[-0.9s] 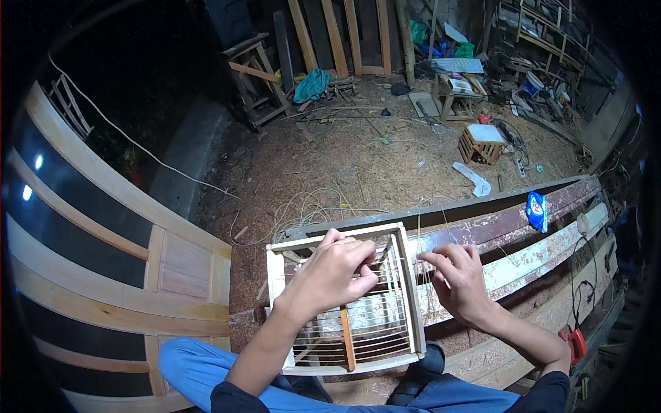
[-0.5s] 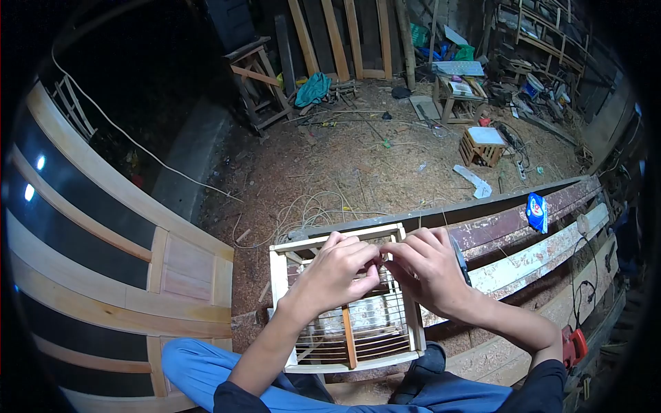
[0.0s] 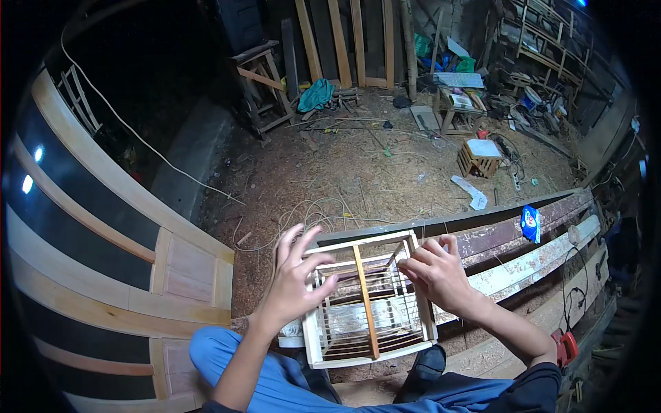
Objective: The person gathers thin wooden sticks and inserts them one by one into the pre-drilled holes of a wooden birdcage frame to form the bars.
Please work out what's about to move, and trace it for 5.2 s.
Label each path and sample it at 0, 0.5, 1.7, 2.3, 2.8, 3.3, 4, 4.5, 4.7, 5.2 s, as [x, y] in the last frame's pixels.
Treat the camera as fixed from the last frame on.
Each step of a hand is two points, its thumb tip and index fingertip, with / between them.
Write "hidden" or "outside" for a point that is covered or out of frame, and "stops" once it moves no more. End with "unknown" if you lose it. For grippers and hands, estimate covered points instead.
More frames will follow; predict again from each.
thin wooden stick: [386, 268] [375, 268] [375, 270] [379, 277] [375, 282] [370, 284] [371, 264] stops
left hand: [334, 275]/[328, 262] [314, 281]/[316, 275] [315, 303]/[309, 264] [320, 306]/[314, 267] [318, 308]/[315, 270] [316, 310]/[321, 270] [316, 292]/[334, 275] [327, 272]/[336, 254] [393, 269]/[405, 252] [396, 271]/[405, 255]
right hand: [406, 270]/[403, 264] [393, 272]/[386, 262] [337, 289]/[330, 284] [342, 299]/[333, 291] [338, 301]/[328, 293] [330, 306]/[324, 296] [418, 259]/[416, 246] [416, 269]/[417, 253] [417, 266]/[422, 246] [418, 270]/[428, 237]

